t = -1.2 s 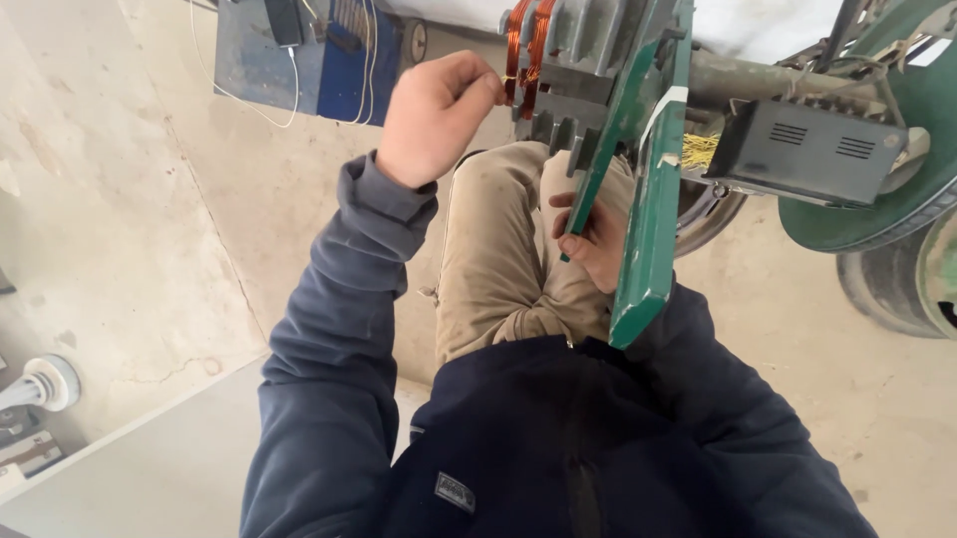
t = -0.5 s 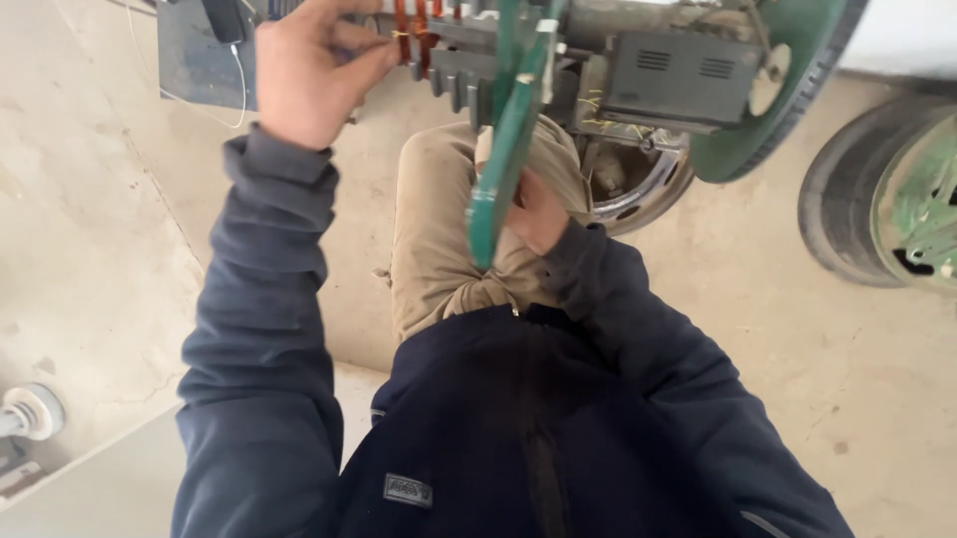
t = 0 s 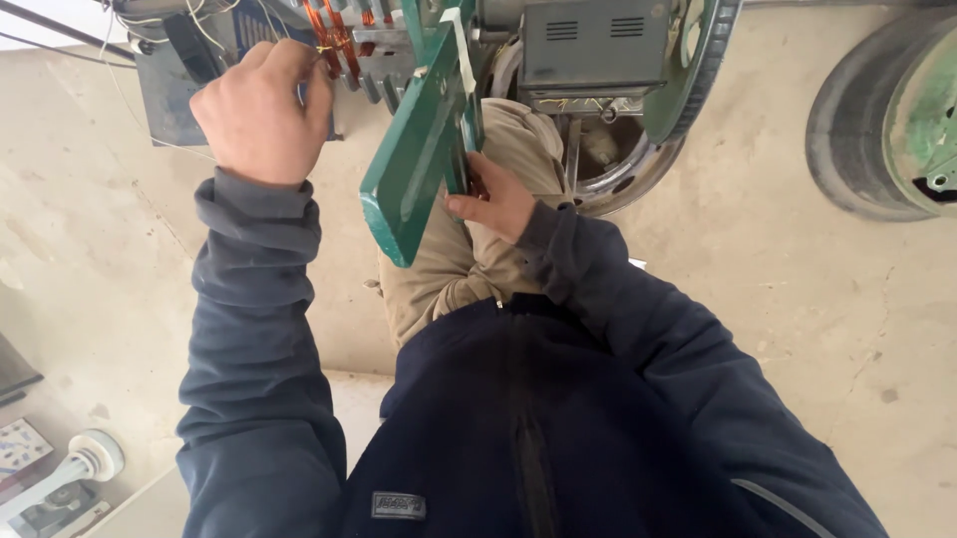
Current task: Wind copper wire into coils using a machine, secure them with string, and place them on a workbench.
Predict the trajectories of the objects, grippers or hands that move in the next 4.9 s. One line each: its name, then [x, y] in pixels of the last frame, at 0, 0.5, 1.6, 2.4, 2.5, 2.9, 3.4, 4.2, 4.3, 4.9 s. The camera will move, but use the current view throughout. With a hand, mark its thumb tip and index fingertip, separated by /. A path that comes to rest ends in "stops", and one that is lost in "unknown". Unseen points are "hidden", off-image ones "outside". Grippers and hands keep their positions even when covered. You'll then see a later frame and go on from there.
copper wire coils: [333, 37] [341, 43] [285, 69] stops
small metal wrench: hidden hidden [623, 167] [533, 104] hidden hidden hidden hidden hidden hidden
green winding plate with stepped gray form: [416, 63] [424, 72] [443, 94] [444, 67] [451, 59] [456, 59] [445, 61] [429, 63] [428, 61] [417, 60]
broad green slotted arm with white band: [419, 149] [419, 150] [428, 177] stops
left hand: [313, 68]/[308, 75] [328, 59]/[330, 78] [394, 180]/[395, 143] [467, 151]/[467, 121] [471, 149]/[467, 115] [476, 147]/[472, 104] [471, 155]/[481, 123] [461, 155]/[478, 136] stops
right hand: [451, 206]/[450, 168] [461, 206]/[461, 161] [632, 160]/[617, 166] [536, 144]/[512, 167] [527, 134]/[503, 153] [521, 154]/[510, 154] [513, 121]/[513, 125] [522, 147]/[508, 152] [519, 154]/[503, 149] [526, 71]/[513, 71]

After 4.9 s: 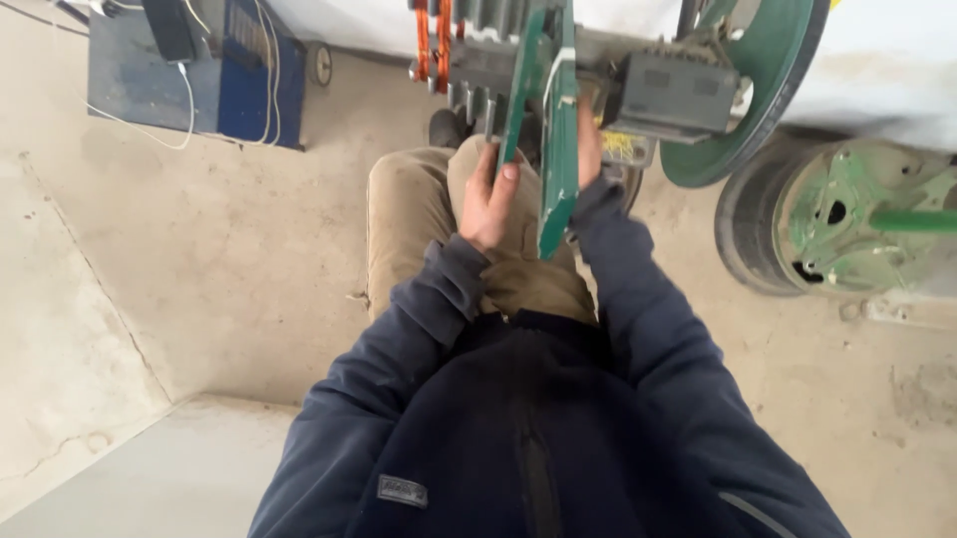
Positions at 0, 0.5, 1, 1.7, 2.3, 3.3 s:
copper wire coils: [434, 42] [434, 42] [427, 33] [423, 26] [424, 25] hidden
small metal wrench: hidden hidden [539, 240] [549, 238] [554, 234] [577, 265]
broad green slotted arm with white band: [559, 149] [565, 142] outside stops
left hand: [513, 169]/[515, 161] [493, 159]/[506, 144] [470, 30]/[484, 26] [460, 40]/[476, 25] [453, 34]/[464, 4] unknown
right hand: [563, 113]/[550, 112] [563, 215]/[556, 226] [557, 259]/[554, 274] [558, 255]/[555, 270] [565, 250]/[562, 265] [562, 269]/[556, 270]

